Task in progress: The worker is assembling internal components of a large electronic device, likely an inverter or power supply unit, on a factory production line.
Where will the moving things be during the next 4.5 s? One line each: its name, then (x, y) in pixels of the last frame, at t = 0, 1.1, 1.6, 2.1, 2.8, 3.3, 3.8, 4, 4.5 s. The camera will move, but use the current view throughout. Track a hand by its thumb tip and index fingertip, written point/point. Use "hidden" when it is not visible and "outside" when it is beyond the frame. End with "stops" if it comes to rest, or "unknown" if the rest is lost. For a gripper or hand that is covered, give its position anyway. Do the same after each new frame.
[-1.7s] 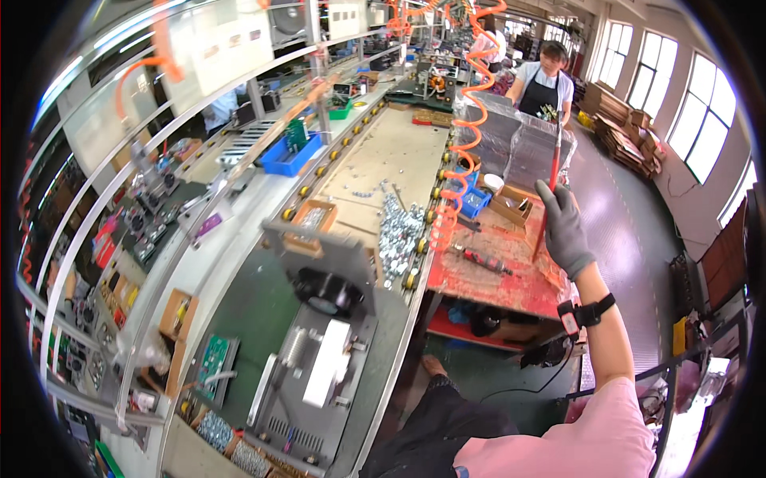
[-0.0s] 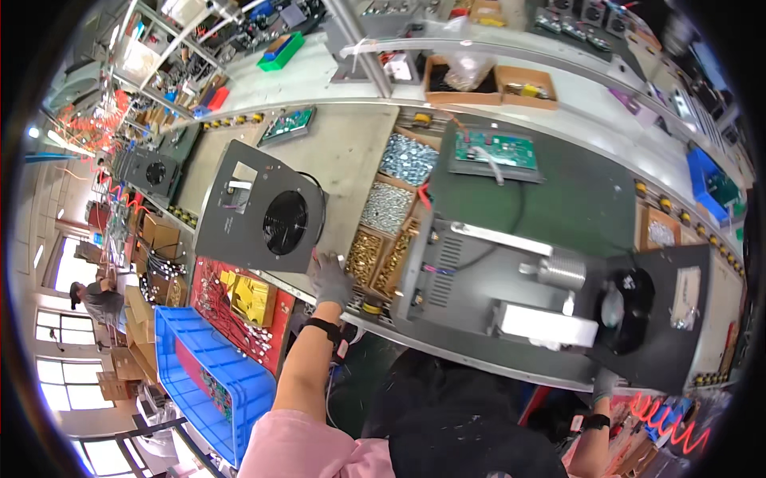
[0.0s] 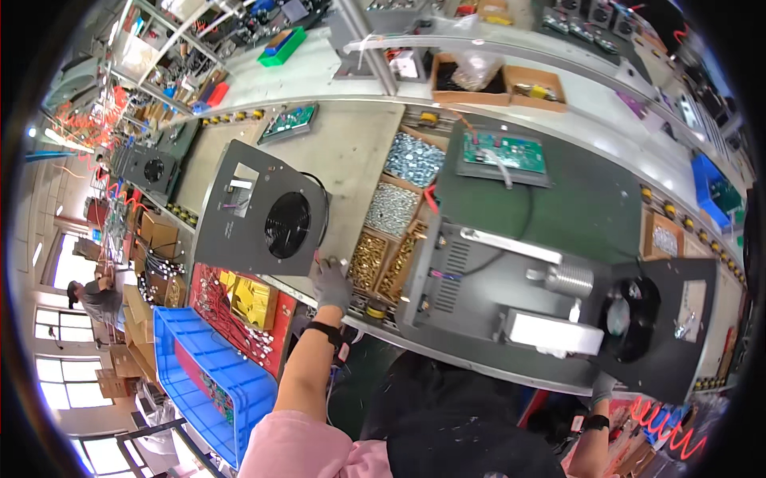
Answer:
dark metal chassis with fan and heatsink: (553, 305) (537, 325) (519, 295) stops
green work pallet: (572, 209) (557, 219) (543, 209) stops
L-shaped copper bracket: hidden hidden hidden hidden (390, 191) (410, 209) (413, 210) (416, 208) (445, 193)
bent copper strip: hidden hidden hidden hidden (389, 211) (393, 198) (399, 217) (401, 214) (418, 213)
left hand: (349, 279)/(334, 257) (332, 210)/(331, 203) (320, 199)/(324, 202) (323, 218)/(327, 225) (380, 209)/(390, 215) (402, 216)/(404, 217) (408, 222)/(405, 217) (411, 220)/(408, 218) (425, 217)/(427, 207)
right hand: (600, 371)/(606, 366) (579, 392)/(584, 390) (617, 342)/(623, 337) (615, 297)/(614, 295) (607, 387)/(609, 378) (422, 323)/(423, 312) (418, 240)/(424, 236) (421, 241)/(429, 236) (425, 239)/(429, 231)

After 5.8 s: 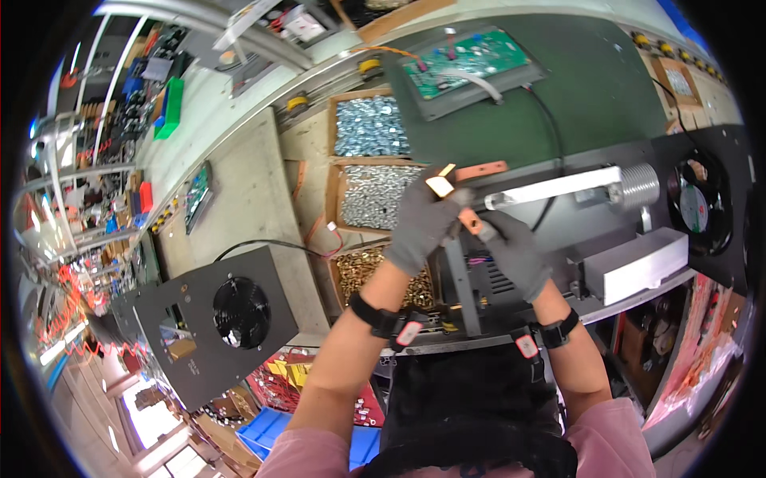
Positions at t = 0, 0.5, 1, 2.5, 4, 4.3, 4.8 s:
dark metal chassis with fan and heatsink: (598, 225) (640, 215) (638, 213) (668, 206) (698, 202) stops
green work pallet: (563, 119) (595, 102) (592, 96) (630, 108) (635, 103) stops
L-shaped copper bracket: (479, 171) (479, 171) (479, 171) (479, 171) (618, 165) (649, 192) (643, 205)
bent copper strip: (455, 203) (495, 191) (333, 219) (338, 208) stops
left hand: (467, 194)/(459, 173) (493, 179)/(490, 165) (333, 232)/(340, 231) (516, 194)/(522, 179) (589, 183)/(575, 174) (604, 212)/(597, 201) (604, 221)/(601, 204)
right hand: (478, 229)/(477, 216) (507, 241)/(513, 217) (582, 306)/(581, 280) (631, 257)/(628, 246) (677, 198)/(676, 179) (643, 212)/(642, 195) (630, 220)/(633, 203)

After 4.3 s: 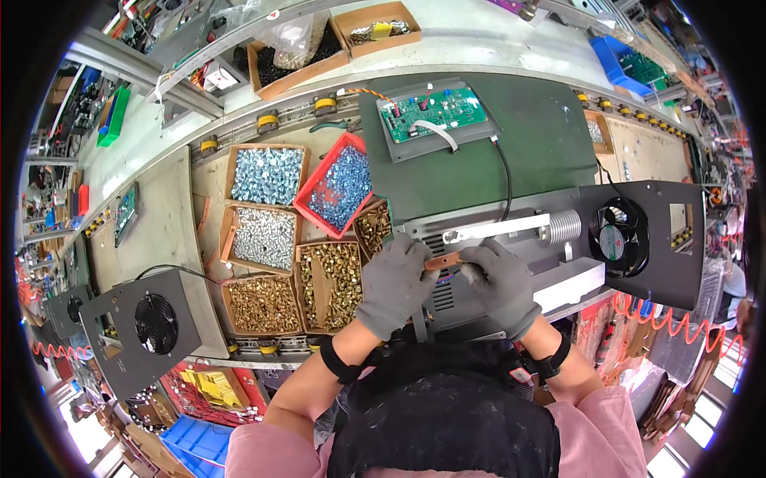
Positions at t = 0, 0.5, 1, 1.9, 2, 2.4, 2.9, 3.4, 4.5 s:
L-shaped copper bracket: (442, 261) (442, 269) (441, 274) (458, 275) (461, 270) (473, 238) (464, 242) (465, 238) (458, 245)
left hand: (432, 266)/(424, 257) (432, 273)/(428, 259) (413, 280)/(420, 263) (436, 272)/(423, 261) (437, 268)/(425, 257) (441, 233)/(426, 227) (439, 236)/(428, 229) (440, 231)/(426, 226) (444, 235)/(438, 225)
right hand: (469, 268)/(467, 254) (462, 273)/(467, 258) (460, 271)/(461, 260) (456, 272)/(459, 259) (460, 268)/(461, 259) (485, 219)/(469, 243) (472, 222)/(466, 245) (476, 221)/(471, 246) (464, 225)/(464, 251)

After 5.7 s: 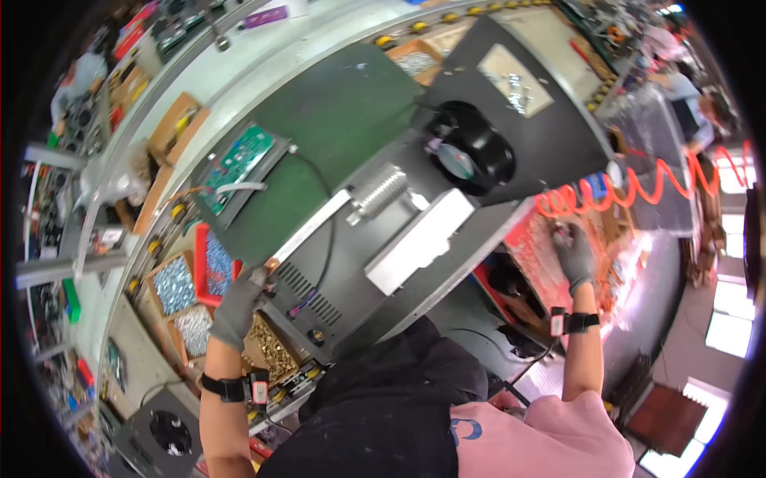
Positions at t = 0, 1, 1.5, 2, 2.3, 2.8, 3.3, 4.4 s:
L-shaped copper bracket: (268, 266) (289, 256) (290, 257) (286, 258) (307, 235) stops
red pneumatic screwdriver: (563, 234) (287, 259) (220, 261) (220, 271) (221, 275) (236, 250) (270, 197) (257, 209)
left hand: (261, 269)/(273, 271) (272, 260)/(277, 259) (271, 260)/(279, 260) (273, 265)/(279, 261) (240, 332)/(245, 330) (317, 322)/(320, 316) (331, 322)/(333, 317) (317, 238)/(323, 233)
right hand: (556, 239)/(566, 228) (281, 272)/(276, 202) (213, 268)/(200, 234) (215, 283)/(195, 260) (216, 284)/(194, 256) (225, 251)/(206, 222) (250, 193)/(245, 154) (252, 221)/(229, 196)

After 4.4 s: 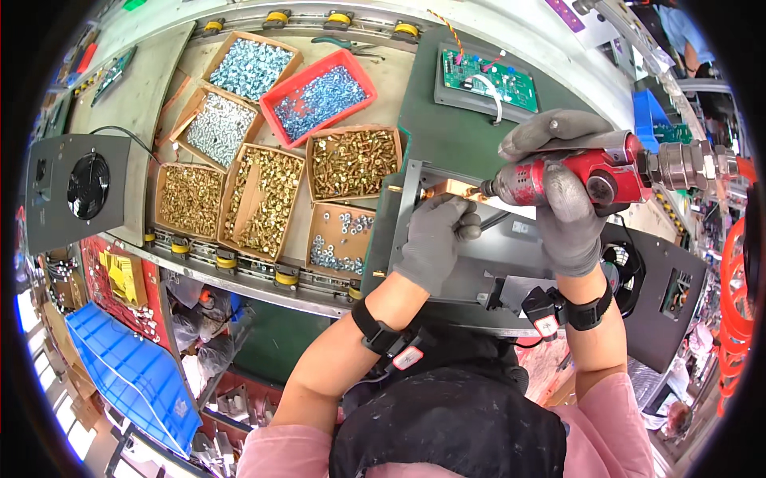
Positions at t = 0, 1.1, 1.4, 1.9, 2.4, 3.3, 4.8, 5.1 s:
red pneumatic screwdriver: (572, 179) (556, 203) (559, 201) (623, 218) (605, 218) (598, 209) (536, 366) hidden
left hand: (458, 204)/(464, 204) (385, 242)/(386, 247) (351, 228)/(342, 223) (339, 224)/(340, 221) (467, 224)/(472, 221) (464, 212)/(475, 205) (452, 253)/(453, 242) (462, 275)/(470, 262)
right hand: (546, 172)/(560, 126) (526, 189)/(551, 158) (533, 188)/(553, 155) (575, 198)/(602, 157) (546, 206)/(570, 168) (531, 199)/(555, 165) (532, 367)/(549, 364) (546, 369)/(560, 351)

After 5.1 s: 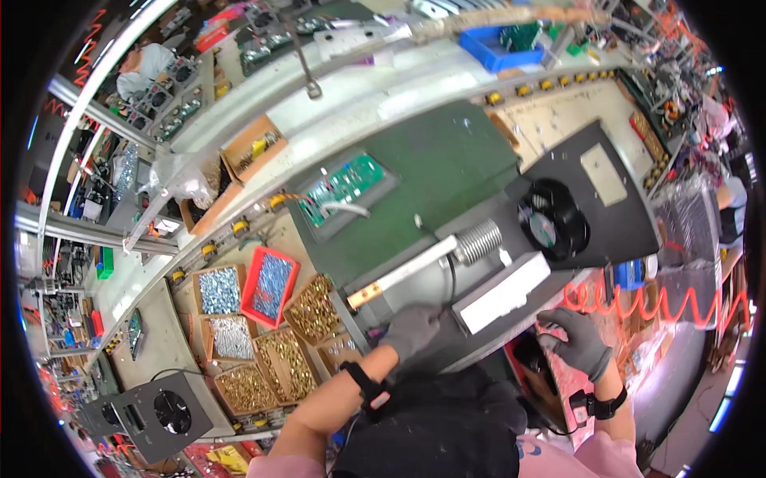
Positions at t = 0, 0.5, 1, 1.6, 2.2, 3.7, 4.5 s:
dark metal chassis with fan and heatsink: (485, 269) (485, 269) (485, 269) (485, 269) (485, 269) (439, 296) (501, 265)
grey long-shaft pneumatic nut driver: (291, 30) outside (460, 44) (476, 221) (465, 215) (200, 7) (200, 7)
left hand: (436, 323)/(439, 309) (327, 353)/(326, 341) (365, 316)/(326, 278) (364, 303)/(348, 280) (374, 309)/(351, 284) (328, 358)/(322, 353) (416, 137)/(404, 134)
right hand: (544, 341)/(545, 318) outside outside (469, 186)/(468, 191) (459, 185)/(454, 197) (588, 199)/(608, 160) (637, 360)/(668, 331)

